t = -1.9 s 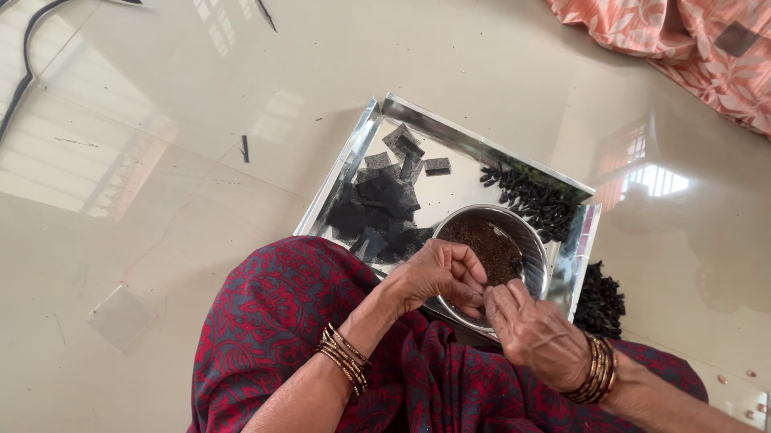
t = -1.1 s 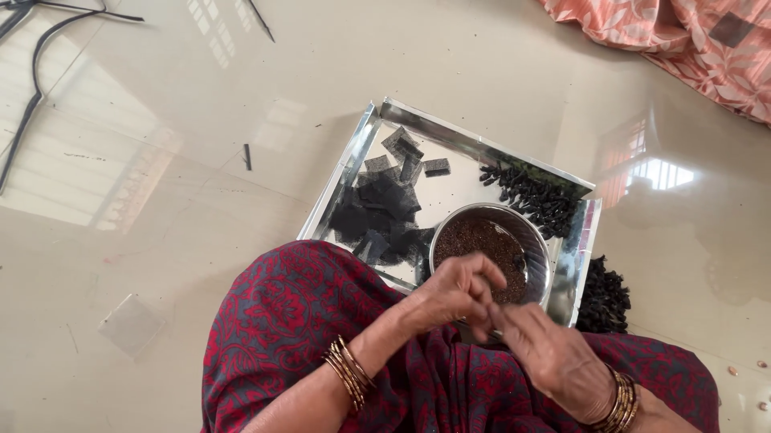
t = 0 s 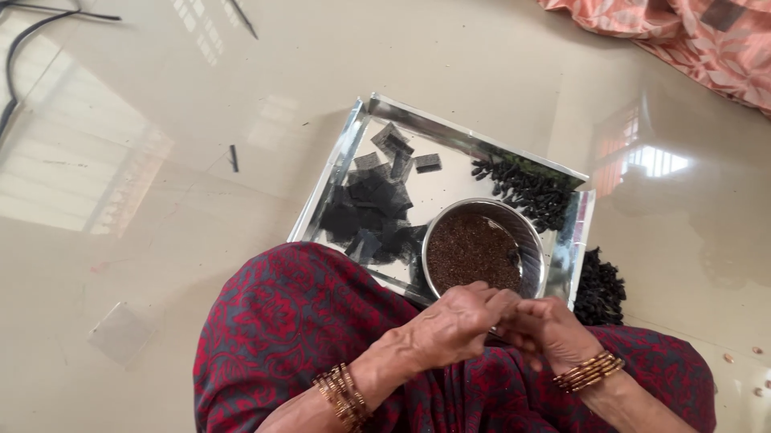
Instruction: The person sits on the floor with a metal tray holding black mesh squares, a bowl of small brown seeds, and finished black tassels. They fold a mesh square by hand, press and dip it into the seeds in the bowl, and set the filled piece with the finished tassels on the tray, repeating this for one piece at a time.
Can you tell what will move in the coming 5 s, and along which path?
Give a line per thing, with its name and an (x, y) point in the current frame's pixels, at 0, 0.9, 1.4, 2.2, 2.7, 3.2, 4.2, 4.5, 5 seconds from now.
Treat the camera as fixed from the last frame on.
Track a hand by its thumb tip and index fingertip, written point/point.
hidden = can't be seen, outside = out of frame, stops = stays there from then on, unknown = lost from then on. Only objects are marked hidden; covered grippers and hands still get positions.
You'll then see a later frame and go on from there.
black mesh seed tassel: (498, 325) (501, 330) (504, 347) (498, 329) (500, 340) (502, 320) (508, 327) (490, 261) (480, 174)
left hand: (489, 328)/(515, 306) (491, 336)/(495, 334) (490, 358)/(498, 356) (488, 328)/(494, 327) (491, 343)/(494, 342) (494, 336)/(492, 339) (498, 338)/(509, 336) (488, 262)/(485, 259) (471, 174)/(473, 182)
right hand: (508, 317)/(507, 333) (533, 361)/(506, 316) (526, 381)/(528, 372) (528, 359)/(502, 318) (521, 348)/(515, 343) (512, 315)/(515, 313) (516, 338)/(519, 352) (527, 280)/(518, 294) (547, 268)/(531, 278)

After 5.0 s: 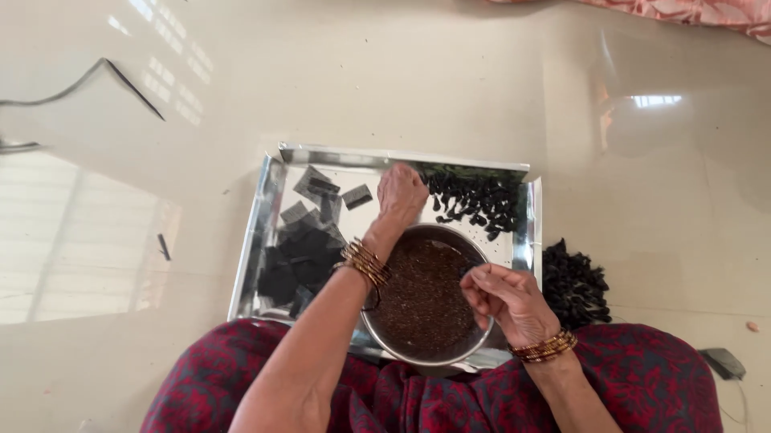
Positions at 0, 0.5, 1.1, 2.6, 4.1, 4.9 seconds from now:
black mesh square: hidden hidden hidden (316, 273) (332, 331) (311, 330)
black mesh square: hidden hidden hidden (308, 277) (324, 335) (302, 334)
left hand: (415, 184)/(418, 192) (314, 268)/(304, 279) (296, 287)/(287, 281) (314, 277)/(315, 271) (336, 316)/(336, 310) (320, 308)/(317, 313)
right hand: (478, 273)/(468, 285) (471, 268)/(461, 280) (473, 271)/(460, 279) (440, 309)/(442, 313) (389, 281)/(392, 295) (374, 304)/(375, 290)

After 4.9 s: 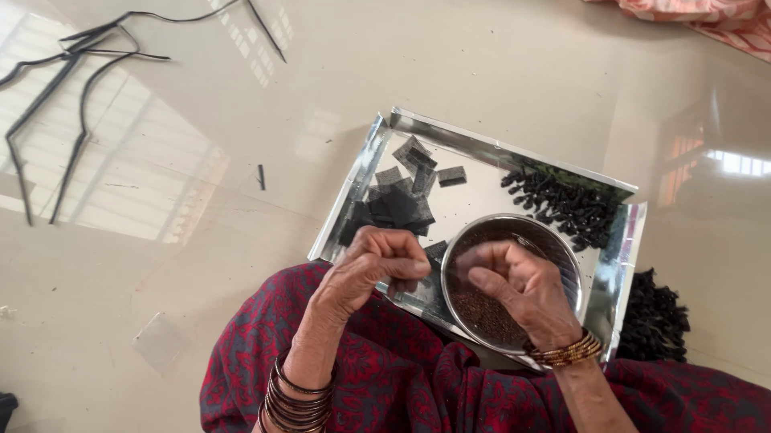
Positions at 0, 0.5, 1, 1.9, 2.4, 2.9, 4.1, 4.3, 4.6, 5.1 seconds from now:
black mesh square: (410, 284) (446, 281) (462, 301) (464, 296) (462, 300) (451, 297) (452, 293) (445, 283) (427, 268) (445, 264)
black mesh square: (410, 284) (441, 278) (420, 266) (377, 242) stops
left hand: (425, 265)/(417, 269) (442, 277)/(441, 276) (401, 225)/(385, 207) (454, 297)/(463, 274) (449, 286)/(440, 279) (449, 302)/(450, 286) (438, 279)/(435, 280) (434, 269)/(431, 266) (423, 255)/(420, 256) (436, 248)/(435, 257)
right hand: (474, 275)/(470, 263) (451, 286)/(446, 287) (466, 289)/(459, 280) (463, 307)/(462, 309) (477, 311)/(478, 314) (460, 296)/(458, 296) (470, 293)/(463, 293) (487, 288)/(478, 294) (576, 279)/(559, 291) (562, 292)/(567, 289)

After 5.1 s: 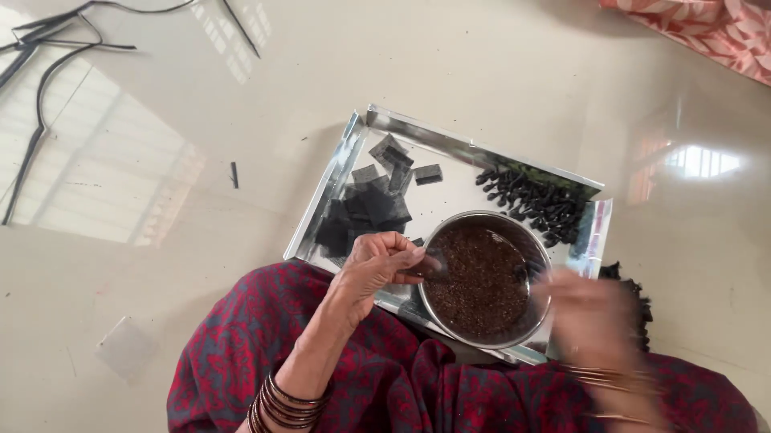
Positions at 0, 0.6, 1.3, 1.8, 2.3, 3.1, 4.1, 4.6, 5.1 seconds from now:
black mesh square: (430, 263) (449, 263) (465, 274) (473, 274) (471, 273) (458, 272) (465, 271) (468, 274) (479, 274)
left hand: (422, 247)/(420, 256) (439, 250)/(449, 249) (466, 268)/(478, 266) (462, 264)/(472, 260) (456, 270)/(457, 274) (450, 277)/(453, 287) (460, 262)/(463, 274) (459, 268)/(462, 265) (459, 265)/(463, 265)
right hand: (540, 291)/(545, 288) (468, 314)/(464, 313) (485, 281)/(482, 277) (492, 282)/(484, 275) (485, 280)/(482, 278) (457, 287)/(458, 269) (476, 274)/(470, 266) (474, 280)/(472, 272) (478, 303)/(480, 274)

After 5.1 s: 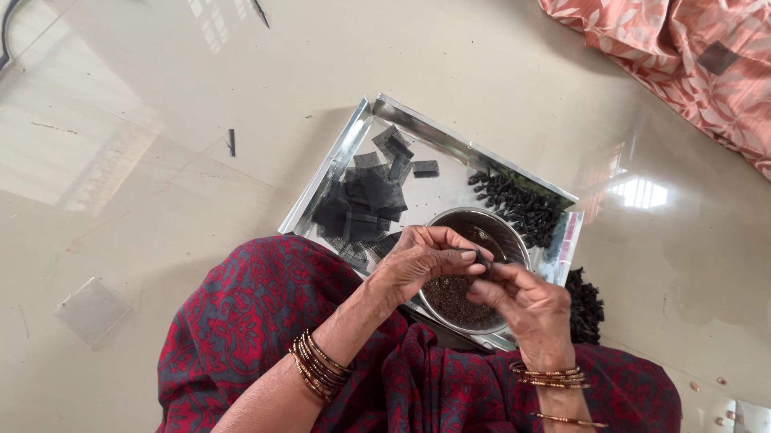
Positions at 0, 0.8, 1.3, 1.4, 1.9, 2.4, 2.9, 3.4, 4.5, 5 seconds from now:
black mesh square: (482, 262) (471, 258) (464, 256) (464, 258) (459, 263) (460, 261) (468, 264) (482, 281) (471, 300) (470, 310)
left hand: (467, 252)/(469, 252) (468, 261)/(461, 252) (463, 260)/(458, 254) (466, 262)/(457, 256) (449, 268)/(450, 263) (459, 256)/(451, 284) (464, 259)/(466, 261) (469, 273)/(468, 271) (462, 301)/(466, 293) (461, 308)/(465, 301)
right hand: (477, 288)/(480, 263) (470, 277)/(472, 251) (464, 280)/(464, 251) (461, 277)/(461, 250) (468, 266)/(463, 257) (456, 272)/(458, 262) (471, 264)/(471, 258) (500, 273)/(501, 267) (488, 328)/(474, 284) (495, 339)/(474, 293)

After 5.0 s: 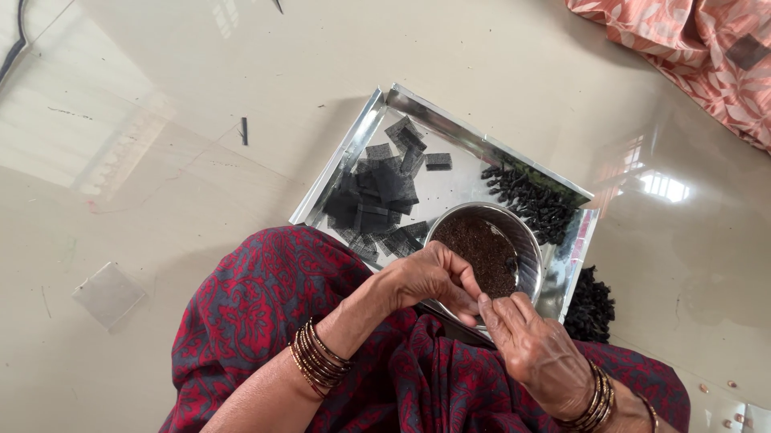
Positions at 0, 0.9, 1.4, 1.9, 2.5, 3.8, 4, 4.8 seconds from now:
black mesh square: (481, 308) (483, 321) (491, 315) (487, 318) (493, 334) (472, 319) (470, 321) (490, 330)
left hand: (472, 305)/(476, 298) (474, 319)/(483, 313) (481, 312)/(480, 312) (483, 317)/(479, 313) (484, 339)/(495, 336) (465, 320)/(470, 319) (459, 320)/(467, 316) (482, 336)/(487, 336)
right hand: (506, 338)/(486, 290) (497, 328)/(496, 323) (508, 308)/(501, 314) (503, 350)/(492, 310) (500, 336)/(495, 348) (491, 344)/(480, 309) (497, 347)/(480, 309) (501, 326)/(495, 337)

